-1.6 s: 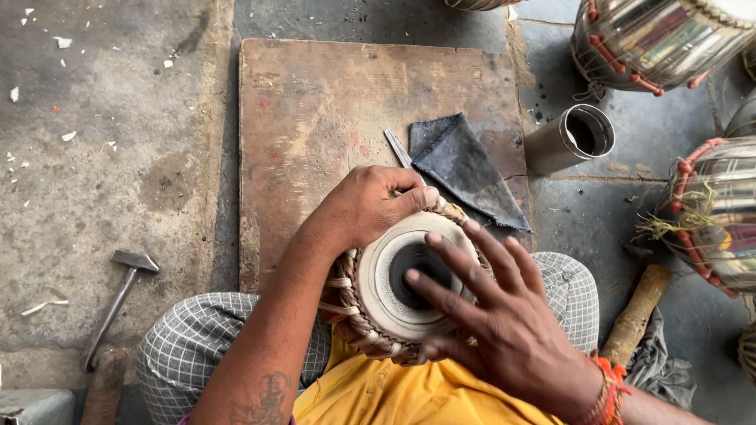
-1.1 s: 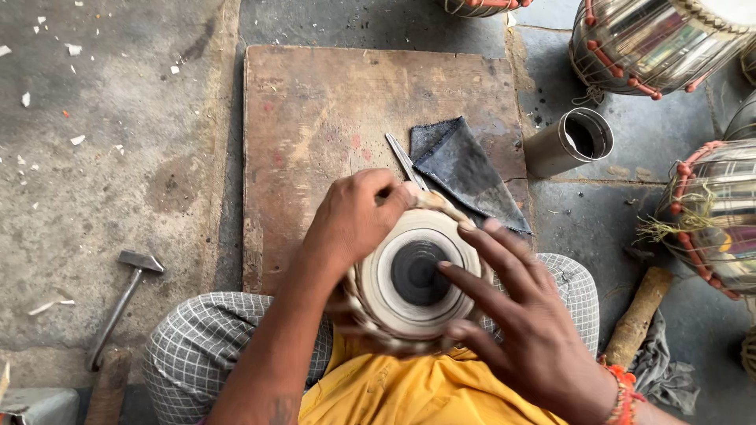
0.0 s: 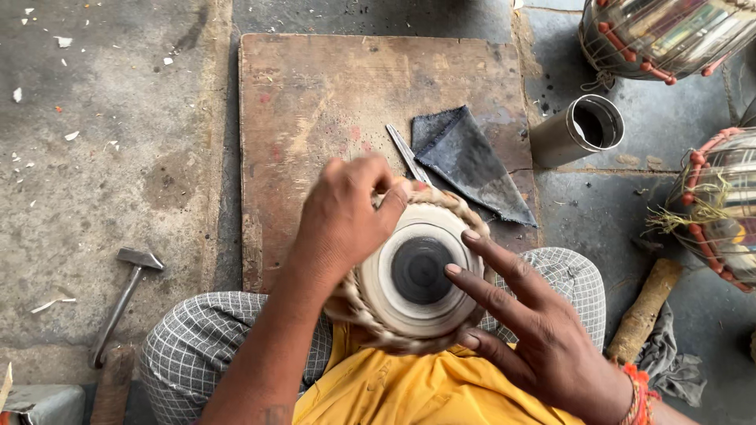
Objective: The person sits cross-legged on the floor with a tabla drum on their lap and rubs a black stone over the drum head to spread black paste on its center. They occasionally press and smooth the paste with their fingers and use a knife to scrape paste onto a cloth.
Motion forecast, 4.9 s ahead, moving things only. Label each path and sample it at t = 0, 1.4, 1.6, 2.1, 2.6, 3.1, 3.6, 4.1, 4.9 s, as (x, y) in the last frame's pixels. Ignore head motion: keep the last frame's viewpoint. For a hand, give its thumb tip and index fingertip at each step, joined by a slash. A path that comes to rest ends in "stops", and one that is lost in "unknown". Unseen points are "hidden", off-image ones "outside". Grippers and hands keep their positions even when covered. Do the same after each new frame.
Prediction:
left hand: (403, 192)/(381, 192) (426, 199)/(440, 186) (429, 198)/(440, 185) (419, 190)/(429, 184) (426, 192)/(434, 185) (427, 186)/(432, 184) (391, 172)/(396, 164) (404, 180)/(417, 176) (434, 195)/(440, 194)
right hand: (461, 342)/(448, 268) (437, 354)/(419, 281) (433, 335)/(417, 269) (434, 326)/(425, 257) (429, 347)/(417, 275) (424, 335)/(411, 264) (507, 300)/(497, 236) (516, 360)/(500, 295) (449, 342)/(440, 266)

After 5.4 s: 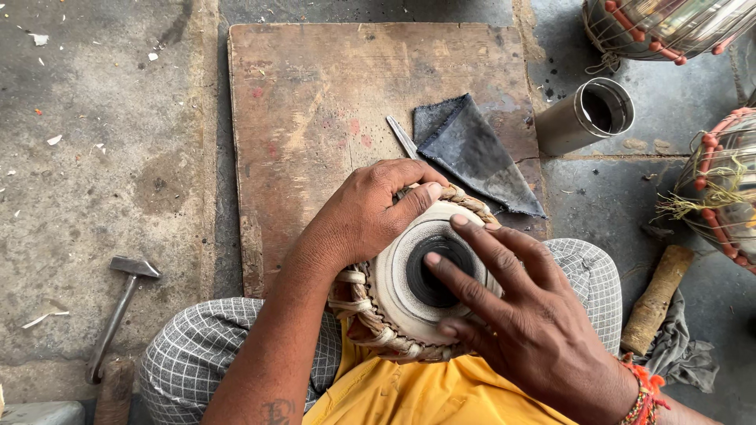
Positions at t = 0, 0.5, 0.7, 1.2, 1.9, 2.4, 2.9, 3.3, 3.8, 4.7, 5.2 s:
left hand: (440, 186)/(441, 181) (438, 187)/(442, 166) (432, 188)/(441, 177) (435, 187)/(430, 182) (442, 198)/(453, 180) (446, 193)/(442, 160) (445, 198)/(450, 186) (428, 192)/(407, 147) (438, 206)/(445, 188) (417, 192)/(395, 173) (433, 192)/(444, 175)
right hand: (446, 333)/(434, 262) (470, 335)/(454, 264) (449, 354)/(431, 281) (461, 330)/(456, 256) (443, 347)/(432, 270) (467, 352)/(454, 275) (444, 343)/(434, 267) (475, 330)/(461, 263) (452, 337)/(440, 261) (479, 322)/(471, 257) (444, 352)/(429, 276)

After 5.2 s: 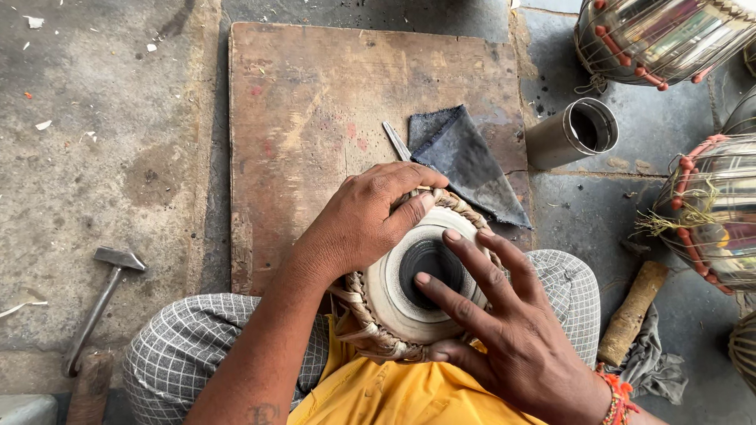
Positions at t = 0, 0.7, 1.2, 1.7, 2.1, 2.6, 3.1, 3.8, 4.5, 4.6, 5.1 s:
left hand: (427, 199)/(438, 183) (422, 190)/(413, 156) (425, 201)/(434, 189) (426, 177)/(408, 131) (427, 197)/(432, 184) (425, 185)/(419, 184) (428, 198)/(437, 188) (428, 200)/(433, 192) (406, 187)/(395, 186) (411, 189)/(386, 165) (429, 204)/(439, 189)
right hand: (430, 355)/(419, 280) (453, 342)/(444, 274) (423, 341)/(414, 270) (450, 326)/(446, 259) (426, 346)/(414, 275) (414, 338)/(423, 267) (464, 290)/(470, 227) (423, 351)/(416, 276) (442, 302)/(450, 241) (463, 292)/(469, 232) (430, 353)/(418, 283)

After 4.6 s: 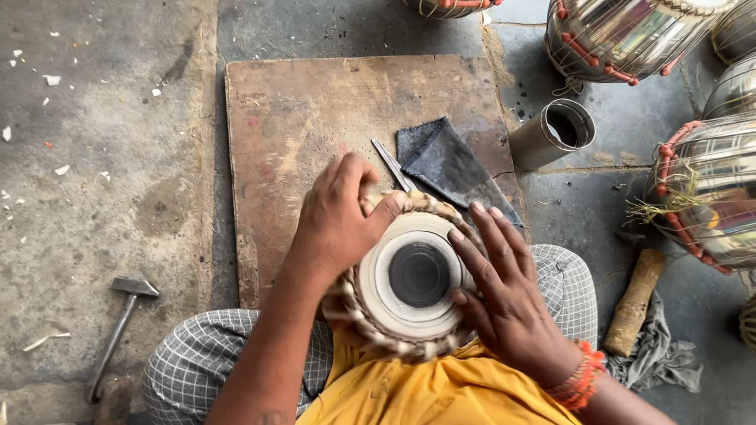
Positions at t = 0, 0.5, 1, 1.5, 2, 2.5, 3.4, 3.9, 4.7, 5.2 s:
left hand: (399, 202)/(374, 182) (416, 213)/(424, 199) (413, 207)/(420, 195) (421, 215)/(422, 197) (419, 213)/(424, 199) (415, 210)/(421, 196) (414, 204)/(419, 191) (412, 201)/(415, 190) (410, 203)/(412, 189) (405, 199)/(411, 193)
right hand: (455, 293)/(454, 236) (428, 354)/(409, 287) (416, 346)/(410, 278) (464, 279)/(465, 225) (428, 358)/(414, 292) (430, 326)/(428, 269) (437, 345)/(421, 282) (422, 322)/(414, 257) (432, 334)/(418, 269) (431, 338)/(417, 272)

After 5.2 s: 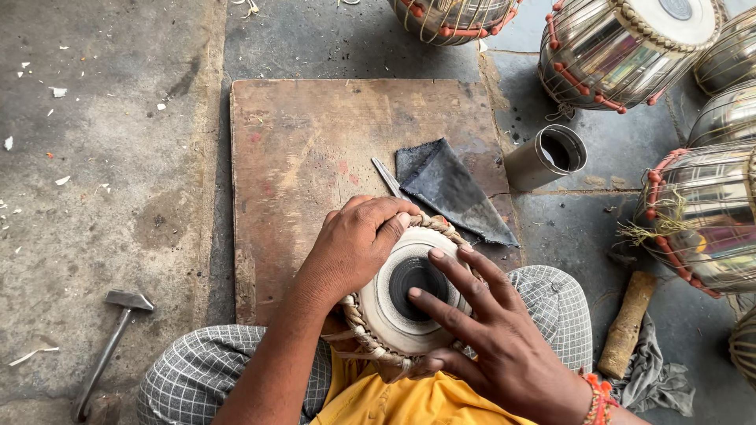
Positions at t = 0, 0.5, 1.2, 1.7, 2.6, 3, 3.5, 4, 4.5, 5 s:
small tabla drum with braided leather rim: (412, 292) (405, 288) (391, 302) (404, 288) (391, 287) stops
knife with wooden handle: (395, 187) (395, 187) (395, 187) (421, 147) (494, 151) (489, 156) (488, 149) (484, 157) (485, 158) (465, 136)
dark grey stained cloth: (449, 190) (449, 190) (458, 187) (570, 220) (570, 220) (570, 220) (570, 220) (570, 220) (570, 220) (488, 214)
left hand: (405, 219)/(410, 212) (380, 223)/(381, 216) (379, 233)/(366, 232) (392, 165)/(375, 146) (436, 164)/(435, 164) (442, 159)/(444, 156) (437, 158)/(436, 158) (445, 160)/(446, 156) (466, 176)/(444, 166) (458, 156)/(435, 153)
right hand: (429, 357)/(416, 290) (495, 253)/(492, 216) (482, 180)/(499, 147) (414, 192)/(441, 130) (485, 161)/(474, 153) (490, 160)/(476, 145) (483, 159)/(477, 143) (493, 159)/(477, 147) (499, 155)/(495, 154) (453, 164)/(450, 166)

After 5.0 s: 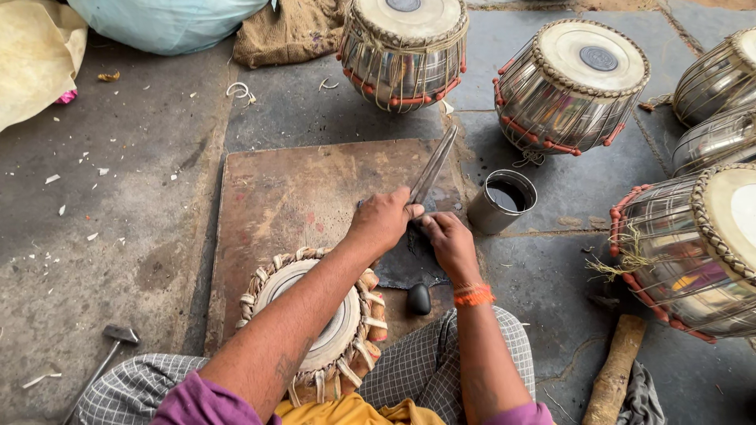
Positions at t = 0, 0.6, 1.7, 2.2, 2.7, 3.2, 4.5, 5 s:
small tabla drum with braided leather rim: (310, 321) (310, 321) (310, 321) (320, 309) (331, 314) (304, 319) (319, 315) (305, 316)
knife with wooden handle: (419, 190) (422, 194) (409, 177) (418, 234) (414, 241) stops
dark grey stained cloth: (408, 254) (411, 242) (405, 260) (403, 239) stops
left hand: (422, 208)/(403, 207) (427, 209)/(408, 208) (420, 191)/(399, 189) (325, 243)/(334, 249) (326, 247)/(319, 249) (361, 255)/(370, 253) (337, 256)/(335, 253) (350, 250)/(349, 252)
right hand: (420, 216)/(420, 217) (437, 219)/(452, 208) (390, 232)/(383, 213) (425, 250)/(432, 239) (382, 109)/(418, 38) (354, 385)/(353, 307) (445, 342)/(464, 265) (443, 308)/(474, 247)

